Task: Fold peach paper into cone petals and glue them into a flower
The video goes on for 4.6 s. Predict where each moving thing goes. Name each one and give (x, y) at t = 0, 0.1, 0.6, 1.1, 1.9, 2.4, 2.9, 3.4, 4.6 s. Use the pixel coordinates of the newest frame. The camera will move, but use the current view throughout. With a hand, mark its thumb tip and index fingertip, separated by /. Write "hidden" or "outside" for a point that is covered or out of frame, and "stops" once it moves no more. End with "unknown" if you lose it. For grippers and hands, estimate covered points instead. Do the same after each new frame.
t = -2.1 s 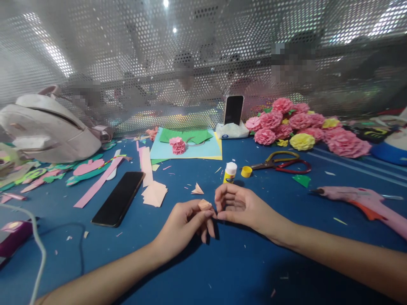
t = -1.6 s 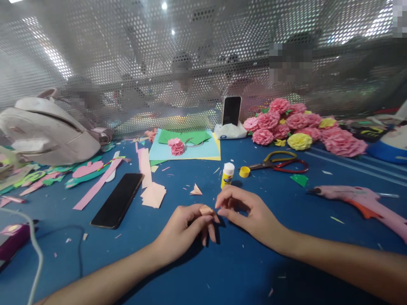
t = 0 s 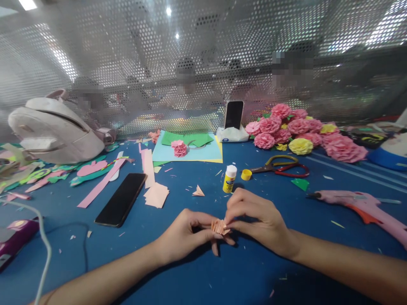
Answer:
peach paper petal cluster: (220, 227) (220, 227) (220, 231) (213, 218) (211, 219) (211, 218) (211, 219) (212, 219) (210, 211)
left hand: (227, 233)/(233, 240) (227, 234)/(233, 240) (226, 237)/(233, 246) (227, 222)/(231, 237) (226, 223)/(231, 239) (224, 222)/(231, 234) (227, 222)/(232, 239) (225, 220)/(227, 235) (220, 214)/(220, 222)
right hand: (230, 224)/(226, 224) (230, 224)/(227, 225) (223, 226)/(225, 229) (220, 218)/(221, 219) (223, 223)/(224, 226) (222, 209)/(218, 215) (218, 219)/(218, 222) (220, 222)/(221, 224) (224, 189)/(222, 182)

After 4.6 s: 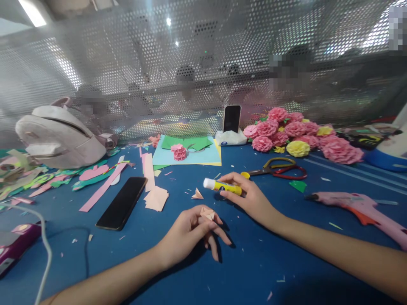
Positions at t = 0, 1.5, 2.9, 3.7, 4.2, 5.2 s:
yellow glue stick: (223, 186) (228, 217) (224, 223) (226, 219) (226, 226) (228, 215)
left hand: (217, 216)/(218, 223) (213, 211)/(217, 229) (216, 213)/(219, 232) (214, 211)/(217, 230) (214, 213)/(217, 231) (214, 212)/(217, 228)
right hand: (221, 192)/(219, 185) (224, 220)/(215, 214) (225, 225)/(210, 220) (225, 221)/(212, 217) (225, 226)/(212, 222) (226, 222)/(216, 218)

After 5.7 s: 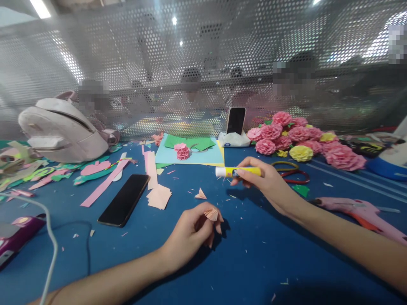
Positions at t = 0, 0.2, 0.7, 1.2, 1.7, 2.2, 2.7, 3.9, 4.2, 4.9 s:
peach paper petal cluster: (213, 215) (211, 213) (222, 232) (223, 246) (223, 245) (219, 224) (219, 224) (219, 225) (218, 224) (219, 227)
yellow glue stick: (238, 172) (229, 179) (232, 180) (235, 179) stops
folded peach paper petal: (200, 195) (200, 195) (200, 195) (200, 195) (198, 197) (217, 203) (218, 207) (217, 208) stops
left hand: (217, 211)/(220, 225) (215, 211)/(217, 227) (225, 229)/(226, 249) (226, 244)/(224, 271) (226, 245)/(225, 272) (223, 221)/(229, 233) (224, 223)/(236, 226) (223, 223)/(231, 230) (223, 222)/(231, 239) (223, 225)/(238, 227)
right hand: (234, 170)/(239, 173) (230, 177)/(228, 175) (227, 186)/(224, 180) (211, 207)/(202, 194) (199, 199)/(196, 201) (221, 202)/(219, 203) (222, 204)/(222, 205) (221, 207)/(222, 208) (224, 210)/(226, 212) (222, 210)/(230, 214)

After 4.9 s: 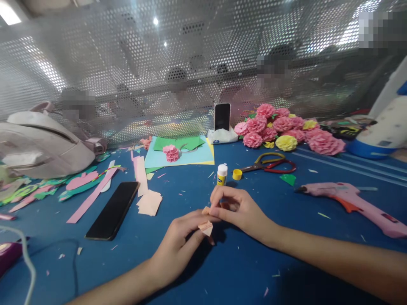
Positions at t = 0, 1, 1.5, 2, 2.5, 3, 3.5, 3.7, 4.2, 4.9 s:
peach paper petal cluster: (206, 228) (206, 229) (197, 218) (198, 222) (203, 232) (202, 230) (196, 216) (191, 211) (194, 217) (203, 230)
folded peach paper petal: (206, 211) (206, 212) (205, 208) (205, 213) (209, 219) (207, 217) (208, 212) (207, 211) (210, 218) (211, 223)
left hand: (210, 225)/(225, 225) (209, 226)/(222, 230) (202, 217)/(208, 231) (203, 218)/(204, 240) (204, 230)/(206, 245) (204, 228)/(207, 243) (199, 214)/(206, 227) (197, 211)/(204, 224) (198, 216)/(206, 230) (203, 230)/(214, 238)
right hand: (208, 210)/(216, 213) (207, 212)/(213, 213) (207, 209)/(213, 213) (205, 216)/(207, 217) (208, 225)/(210, 222) (206, 222)/(211, 220) (205, 217)/(215, 216) (206, 215)/(210, 215) (210, 219)/(207, 217) (208, 224)/(213, 223)

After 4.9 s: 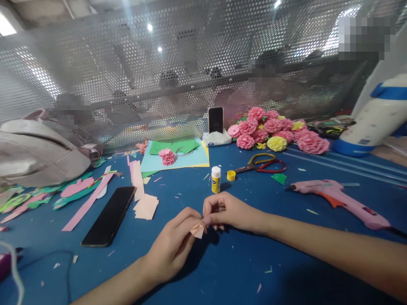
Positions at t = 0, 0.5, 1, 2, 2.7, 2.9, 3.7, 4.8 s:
peach paper petal cluster: (197, 230) (189, 218) (190, 217) (196, 224) (199, 226) (194, 219) (198, 224) (188, 209)
folded peach paper petal: (204, 223) (202, 210) (203, 203) (204, 208) (205, 209) (202, 204) (206, 213) (209, 220)
left hand: (197, 230)/(208, 237) (192, 218)/(202, 223) (193, 217)/(205, 217) (198, 225)/(213, 217) (200, 228)/(216, 222) (198, 220)/(211, 220) (202, 225)/(213, 229) (196, 212)/(202, 223)
right hand: (202, 224)/(208, 223) (203, 205)/(203, 211) (204, 207)/(206, 204) (203, 210)/(204, 210) (204, 209)/(211, 215) (206, 203)/(203, 210) (203, 213)/(209, 214) (207, 228)/(207, 221)

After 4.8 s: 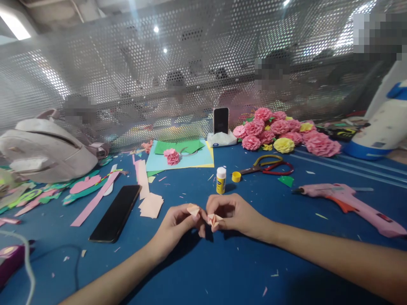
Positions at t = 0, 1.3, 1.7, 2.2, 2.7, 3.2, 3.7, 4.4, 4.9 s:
folded peach paper petal: (214, 221) (207, 210) (217, 212) (213, 219) (213, 219) (214, 216) (208, 210) (202, 215) (202, 214)
left hand: (202, 213)/(208, 224) (195, 212)/(198, 223) (197, 214)/(199, 226) (198, 216)/(199, 229) (199, 216)/(200, 229) (199, 216)/(199, 229) (195, 212)/(198, 224) stops
right hand: (212, 229)/(213, 222) (209, 215)/(205, 220) (219, 210)/(210, 216) (217, 216)/(210, 223) (217, 215)/(209, 221) (217, 213)/(209, 219) (206, 216)/(213, 221) (203, 218)/(211, 222) (204, 219)/(212, 222)

